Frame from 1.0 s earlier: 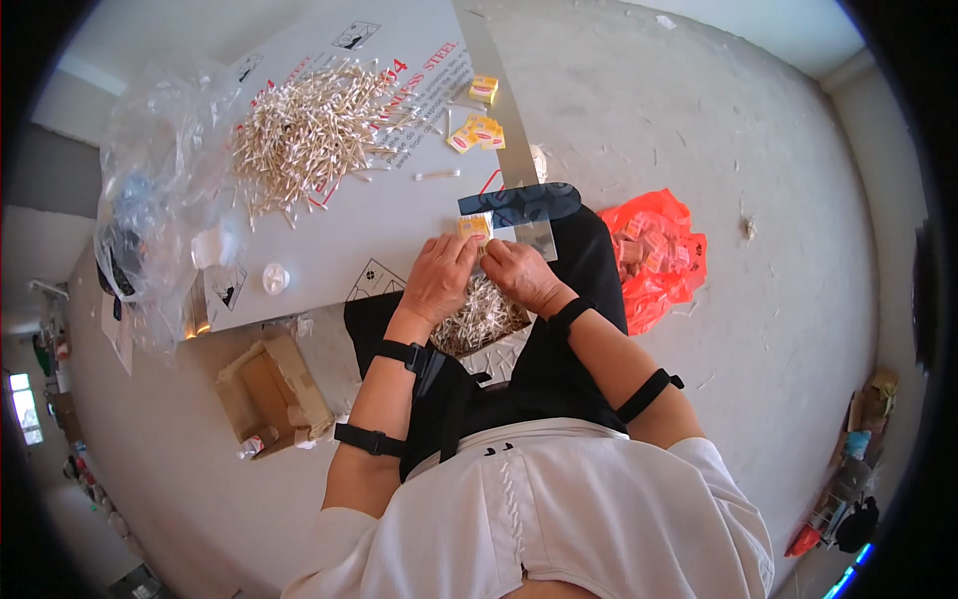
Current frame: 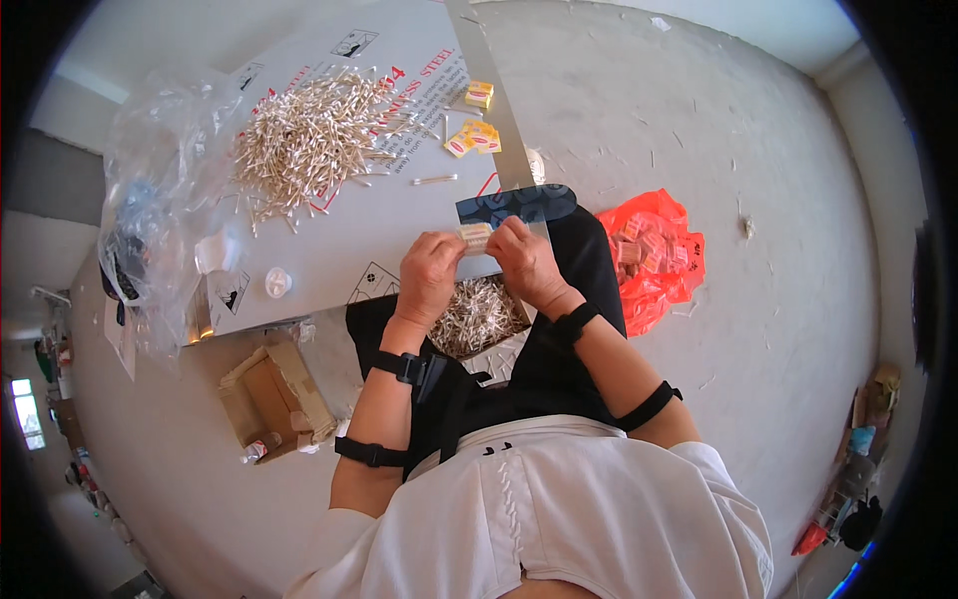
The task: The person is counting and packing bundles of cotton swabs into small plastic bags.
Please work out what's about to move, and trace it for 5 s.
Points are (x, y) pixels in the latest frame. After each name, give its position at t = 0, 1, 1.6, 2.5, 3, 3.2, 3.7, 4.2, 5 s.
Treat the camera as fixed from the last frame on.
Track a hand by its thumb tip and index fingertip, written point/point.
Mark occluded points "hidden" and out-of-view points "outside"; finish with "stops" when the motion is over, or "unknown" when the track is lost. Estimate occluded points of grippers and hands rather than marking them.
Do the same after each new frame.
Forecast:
small clear bag of cotton swabs with yellow label: (476, 240) (471, 308) (480, 302) (488, 317) (497, 321) (500, 323) (514, 306) (514, 294) (494, 315)
left hand: (457, 255)/(461, 246) (438, 283)/(441, 284) (433, 294)/(438, 289) (501, 335)/(495, 314) (523, 333)/(517, 303) (525, 342)/(524, 307) (509, 315)/(513, 306) (500, 319)/(477, 264) (531, 358)/(518, 304)
right hand: (493, 251)/(496, 249) (476, 287)/(480, 282) (463, 330)/(448, 270) (473, 319)/(469, 300) (476, 330)/(471, 307) (474, 335)/(465, 304) (506, 288)/(497, 251) (507, 312)/(492, 270) (489, 329)/(479, 295)

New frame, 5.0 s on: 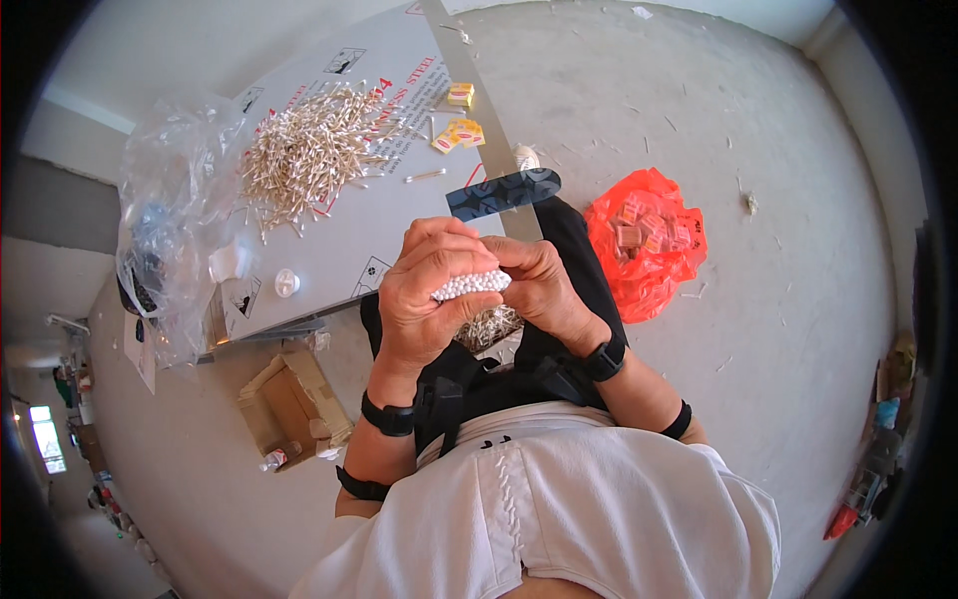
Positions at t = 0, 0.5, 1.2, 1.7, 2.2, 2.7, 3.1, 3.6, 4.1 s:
small clear bag of cotton swabs with yellow label: (472, 280) (466, 278) (472, 284) (476, 281) (465, 282) (465, 275) (466, 256) (466, 259) (471, 262)
left hand: (510, 318)/(490, 265) (465, 283)/(472, 262) (502, 303)/(498, 268) (494, 303)/(487, 265) (489, 306)/(487, 269) (489, 297)/(489, 264) (472, 268)/(460, 227) (478, 269)/(477, 229) (498, 278)/(485, 231)
right hand: (471, 297)/(457, 264) (468, 287)/(456, 258) (468, 295)/(460, 265) (469, 290)/(460, 262) (469, 286)/(459, 250) (480, 275)/(468, 241) (466, 280)/(466, 270) (469, 290)/(465, 278) (477, 279)/(470, 267)

